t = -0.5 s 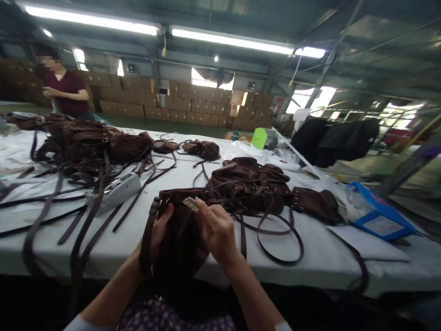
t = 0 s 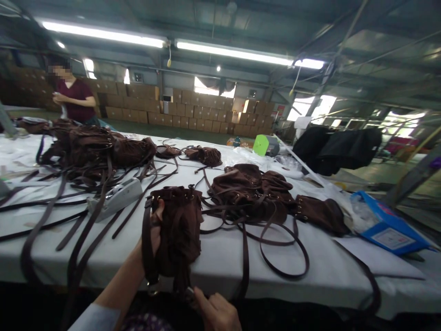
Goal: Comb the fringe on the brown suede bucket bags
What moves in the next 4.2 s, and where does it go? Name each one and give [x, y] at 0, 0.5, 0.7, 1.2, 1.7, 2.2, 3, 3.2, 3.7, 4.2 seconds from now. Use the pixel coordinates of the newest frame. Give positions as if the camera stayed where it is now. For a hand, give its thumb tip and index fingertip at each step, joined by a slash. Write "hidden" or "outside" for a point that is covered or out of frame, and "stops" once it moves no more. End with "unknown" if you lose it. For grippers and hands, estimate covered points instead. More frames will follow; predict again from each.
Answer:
brown suede fringed bucket bag: [176, 230] [179, 206] [190, 236] [187, 236] [197, 240] [198, 248] [188, 254] [178, 256] [183, 257] [181, 261]
small pale comb: [191, 293] [212, 287] [219, 284] [209, 270] [211, 264] [193, 260] [183, 259] [217, 243] [185, 249] [203, 255]
left hand: [167, 200]/[186, 203] [158, 212]/[166, 203] [180, 252]/[181, 247] [143, 242]/[141, 243] [188, 252]/[192, 246] [187, 231]/[194, 235] [180, 238]/[187, 241] [173, 241]/[179, 238] [171, 238]/[181, 237] [168, 240]/[176, 241]

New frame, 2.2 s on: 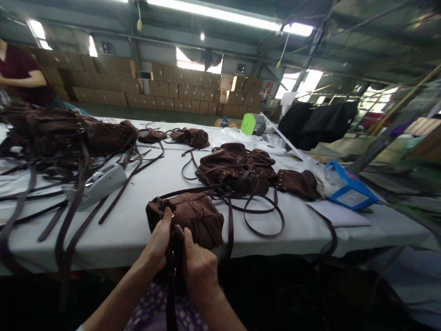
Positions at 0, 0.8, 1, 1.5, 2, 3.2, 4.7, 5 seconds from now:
brown suede fringed bucket bag: [186, 222] [176, 228] [167, 231] [172, 232] [170, 235] [150, 239] [158, 226] [152, 227]
small pale comb: [180, 233] [170, 232] [205, 217] [173, 224] [190, 228] [233, 206] [225, 208] [180, 215]
left hand: [174, 208]/[182, 212] [166, 215]/[174, 217] [160, 218]/[166, 215] [158, 215]/[168, 214] [155, 218]/[165, 219] [127, 223]/[127, 220] [146, 219]/[143, 218] [146, 221]/[143, 215]
right hand: [187, 252]/[185, 230] [180, 248]/[176, 224] [217, 233]/[212, 216] [184, 242]/[178, 219] [198, 238]/[201, 217] [238, 222]/[235, 203] [226, 218]/[226, 204] [194, 230]/[180, 212]

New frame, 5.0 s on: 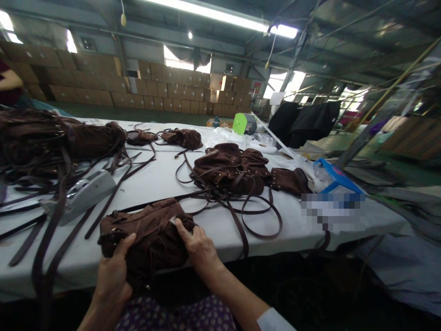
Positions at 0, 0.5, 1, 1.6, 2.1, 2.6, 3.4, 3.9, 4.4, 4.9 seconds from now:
brown suede fringed bucket bag: [146, 239] [150, 233] [144, 230] [147, 227] [146, 229] [146, 230] [146, 231] [138, 233] [129, 232] [143, 229]
small pale comb: [176, 222] [207, 197] [215, 205] [175, 224] [161, 248] [169, 247] [177, 268] [194, 257] [169, 241] [175, 246]
left hand: [139, 234]/[135, 227] [140, 238]/[136, 234] [127, 231]/[124, 233] [129, 223]/[128, 223] [128, 224]/[127, 225] unknown
right hand: [192, 238]/[176, 220] [220, 210]/[212, 193] [216, 216]/[216, 203] [187, 230]/[176, 219] [174, 256]/[161, 243] [165, 253]/[166, 233] [180, 268]/[177, 249] [187, 243]/[199, 227] [162, 232]/[164, 222] [166, 245]/[170, 231]

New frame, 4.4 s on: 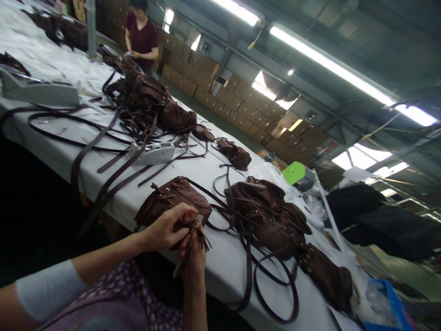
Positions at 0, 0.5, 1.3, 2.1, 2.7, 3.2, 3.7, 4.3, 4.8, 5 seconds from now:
small pale comb: [192, 239] [196, 248] [138, 320] [174, 270] [190, 248] [194, 247] [197, 246] [207, 235] [192, 231] [185, 232]
left hand: [188, 233]/[197, 218] [198, 236]/[200, 230] [200, 214]/[198, 222] [198, 218]/[198, 221] [183, 247]/[191, 221] [194, 217]/[193, 224] [190, 201]/[190, 211] [190, 226]/[191, 229] [189, 217]/[191, 221] [191, 216]/[192, 222]
right hand: [192, 228]/[194, 219] [192, 243]/[195, 230] [170, 285]/[165, 267] [194, 238]/[198, 212] [191, 235]/[182, 237] unknown

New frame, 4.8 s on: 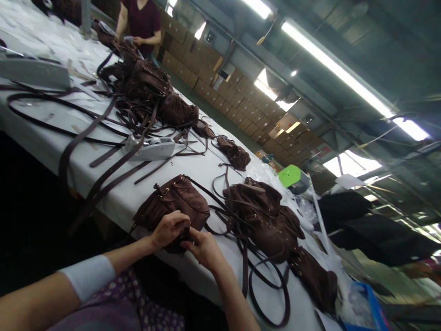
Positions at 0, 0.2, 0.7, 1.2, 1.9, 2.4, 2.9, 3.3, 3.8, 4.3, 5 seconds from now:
brown suede fringed bucket bag: [174, 210] [176, 213] [178, 216] [177, 217] [178, 221] [176, 218] [179, 220] [181, 220] [182, 219] [182, 219] [177, 219]
small pale comb: [191, 235] [183, 237] [192, 262] [203, 266] [211, 251] [177, 252] outside [217, 268] [182, 243] [158, 287] [185, 278]
left hand: [188, 221]/[190, 225] [191, 220]/[190, 226] [191, 222]/[188, 229] [197, 253]/[194, 258] [199, 251]/[210, 260] [205, 228]/[205, 212] [210, 226]/[207, 206] [187, 276]/[206, 245] [207, 225]/[207, 212] [206, 225]/[206, 212] [207, 248]/[187, 253]
right hand: [184, 243]/[182, 229] [181, 245]/[178, 241] [192, 252]/[180, 242] [203, 255]/[194, 240] [208, 255]/[207, 238] [180, 267]/[175, 246] outside/[125, 310] [220, 270]/[219, 257] [190, 257]/[186, 237] [168, 303]/[163, 279] [189, 280]/[182, 269]

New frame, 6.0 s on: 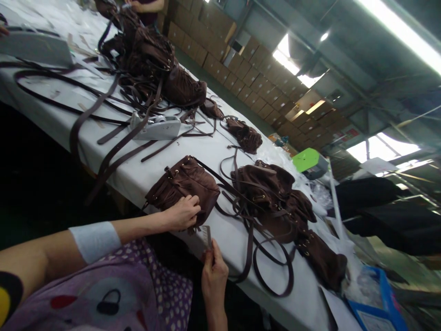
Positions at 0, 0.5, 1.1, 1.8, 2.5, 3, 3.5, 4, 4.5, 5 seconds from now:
brown suede fringed bucket bag: [184, 191] [184, 190] [185, 194] [192, 195] [192, 196] hidden hidden [191, 198] [189, 200] [188, 201]
small pale comb: [207, 243] [197, 214] [143, 269] [189, 216] [184, 203] [164, 240] [189, 207] [166, 228] [131, 265] [218, 206]
left hand: [196, 215]/[196, 214] [193, 213]/[193, 215] [206, 208]/[203, 200] [198, 195]/[203, 186] [202, 179]/[202, 187] unknown
right hand: [211, 247]/[211, 236] [206, 233]/[201, 213] [166, 277]/[156, 258] [197, 232]/[189, 218] [193, 215]/[188, 202] [176, 257]/[166, 241] [199, 217]/[195, 204] [175, 243]/[166, 228] [153, 261]/[144, 261] [220, 208]/[220, 203]

